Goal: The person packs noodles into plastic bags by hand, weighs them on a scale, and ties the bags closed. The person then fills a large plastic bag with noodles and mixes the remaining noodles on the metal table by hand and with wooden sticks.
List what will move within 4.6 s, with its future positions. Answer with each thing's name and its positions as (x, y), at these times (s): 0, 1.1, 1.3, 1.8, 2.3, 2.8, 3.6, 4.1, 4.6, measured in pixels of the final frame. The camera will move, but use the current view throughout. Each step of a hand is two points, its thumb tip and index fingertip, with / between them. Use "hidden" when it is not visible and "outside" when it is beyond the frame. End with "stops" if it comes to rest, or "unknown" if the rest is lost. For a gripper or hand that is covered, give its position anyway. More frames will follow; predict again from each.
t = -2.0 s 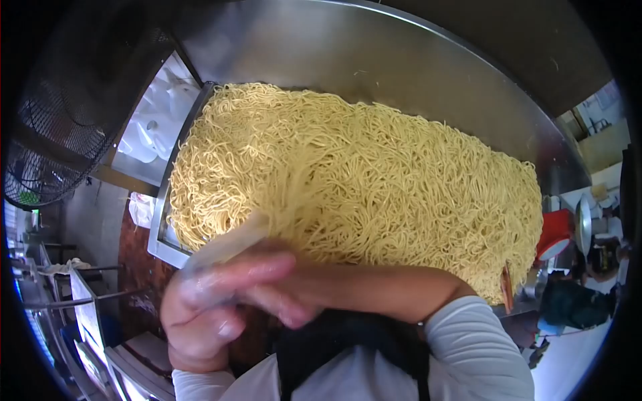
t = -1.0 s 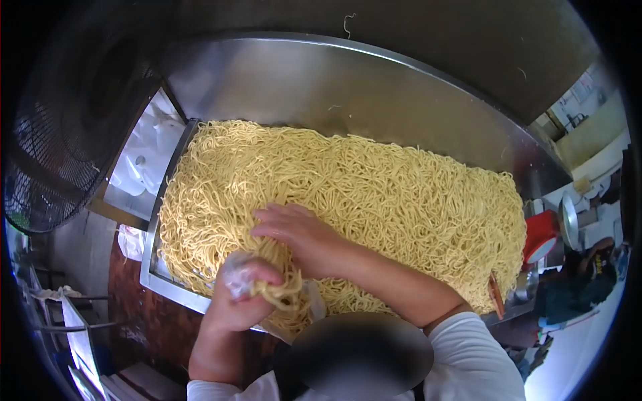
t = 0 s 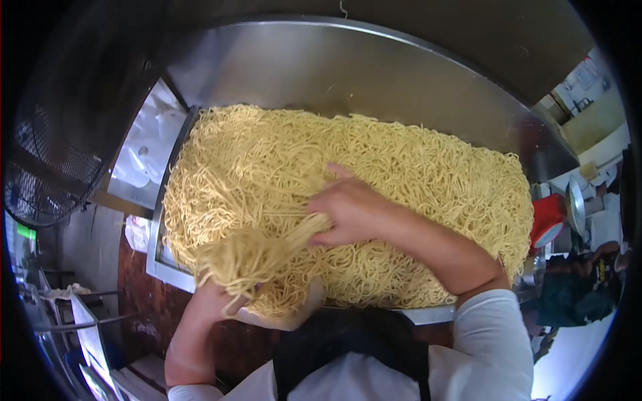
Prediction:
clear plastic bag of noodles: (281, 301) (228, 298) (218, 293) (265, 297) (275, 299) (274, 306) (266, 296) (248, 290) (247, 298)
handful of yellow noodles: hidden hidden hidden hidden (255, 263) (267, 264) (259, 290) hidden hidden
left hand: (257, 288)/(255, 266) (202, 369)/(230, 291) (208, 352)/(234, 252) (286, 268)/(269, 240) (254, 291)/(254, 272) (294, 274)/(275, 233) (237, 307)/(236, 293) (214, 299)/(216, 270) (277, 306)/(272, 257)
right hand: (319, 234)/(318, 218) (261, 281)/(253, 272) (225, 313)/(212, 306) (290, 227)/(285, 210) (256, 233)/(265, 225) (236, 261)/(236, 245) (364, 244)/(380, 240) (295, 292)/(275, 261) (263, 284)/(252, 271)

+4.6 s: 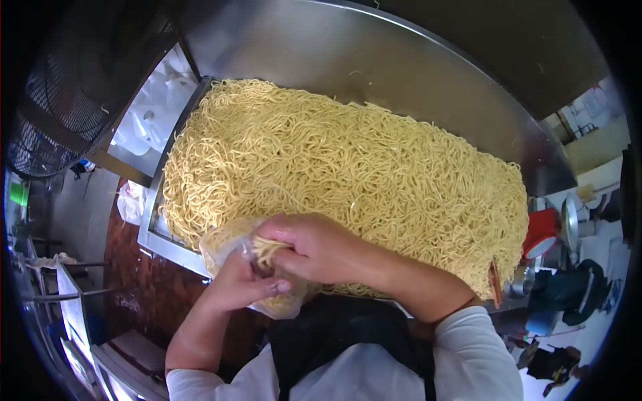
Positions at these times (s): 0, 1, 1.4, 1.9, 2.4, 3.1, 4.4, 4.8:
clear plastic bag of noodles: (256, 271) (264, 282) (255, 268) (258, 273) (273, 264) (271, 257) (266, 261) (280, 267)
left hand: (288, 282)/(286, 229) (294, 266)/(295, 256) (223, 281)/(220, 266) (192, 288)/(213, 241) (208, 296)/(245, 237) (152, 262)/(208, 198) (277, 283)/(282, 286) (256, 256)/(259, 266)
right hand: (275, 256)/(264, 242) (249, 243)/(264, 242) (316, 273)/(317, 269) (235, 261)/(235, 243) (324, 280)/(329, 267) (326, 281)/(338, 265) (330, 266)/(328, 249) (334, 269)/(331, 251)

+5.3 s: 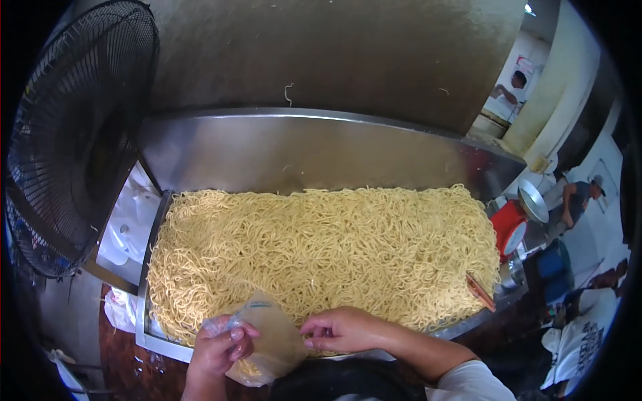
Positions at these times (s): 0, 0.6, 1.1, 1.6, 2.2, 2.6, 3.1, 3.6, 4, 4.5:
clear plastic bag of noodles: (263, 339) (295, 358) (463, 324) (571, 237) (572, 194) (554, 192) (563, 202) (560, 203) (551, 198) (546, 200)
left hand: (235, 328)/(252, 332) (256, 390)/(273, 376) (569, 352)/(524, 276) (613, 173)/(590, 176) (599, 144)/(589, 149) (579, 147)/(571, 155) (586, 184)/(576, 182) (558, 191)/(547, 178) (562, 175)/(558, 163) (550, 181)/(549, 171)
right hand: (309, 343)/(305, 332) (410, 338)/(399, 328) (480, 329)/(468, 324) (536, 273)/(533, 268) (553, 256)/(550, 255) (551, 259)/(548, 258) (545, 259)/(542, 257) (547, 250)/(544, 247) (607, 196)/(598, 194) (546, 191)/(544, 185)

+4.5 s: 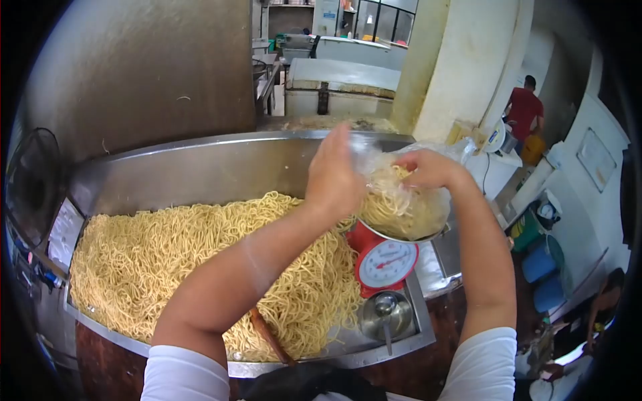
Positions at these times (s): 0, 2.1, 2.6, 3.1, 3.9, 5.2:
clear plastic bag of noodles: (403, 195) hidden (376, 212) (385, 196) (408, 199) (415, 202)
small bunch of noodle strands: hidden hidden (237, 150) (50, 166) hidden hidden

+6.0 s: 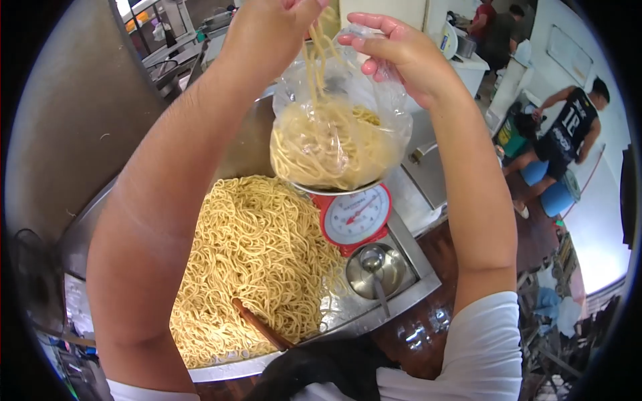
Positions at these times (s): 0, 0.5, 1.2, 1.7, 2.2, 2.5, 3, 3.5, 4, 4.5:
clear plastic bag of noodles: (339, 130) (332, 139) (323, 139) (324, 139) (324, 139) (323, 135) (305, 145) (329, 140) (334, 145) (314, 136)
right hand: (356, 40)/(350, 26) (326, 87)/(326, 86) (336, 91)/(333, 78) (405, 147)/(410, 143) (311, 243)/(315, 229) (287, 217)/(279, 213) (307, 122)/(308, 100) (390, 60)/(398, 65) (319, 89)/(341, 88) (309, 18)/(312, 25)

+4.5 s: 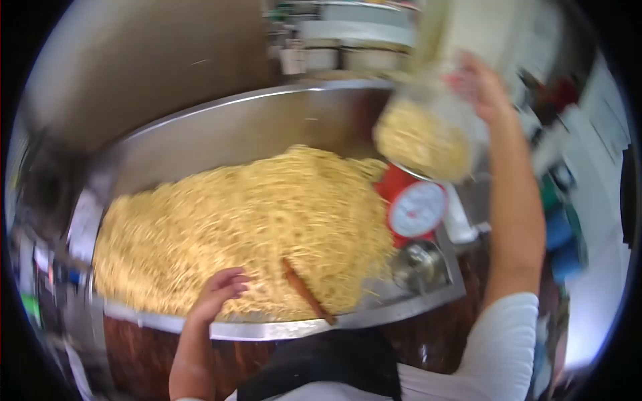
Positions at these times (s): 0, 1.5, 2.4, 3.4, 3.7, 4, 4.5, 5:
clear plastic bag of noodles: (426, 130) (222, 311) (217, 311) (226, 313) stops
left hand: (239, 283)/(241, 267) (216, 309)/(213, 300) (205, 288)/(200, 270) (222, 300)/(218, 286) (227, 302)/(223, 286) (224, 302)/(220, 288) (227, 302)/(222, 287) (224, 306)/(221, 299)
right hand: (460, 50)/(455, 54) (225, 315)/(227, 293) (196, 292)/(195, 286) (213, 314)/(213, 304) (205, 308)/(211, 319) (214, 319)/(225, 307) (209, 321)/(205, 304) (216, 301)/(214, 307)

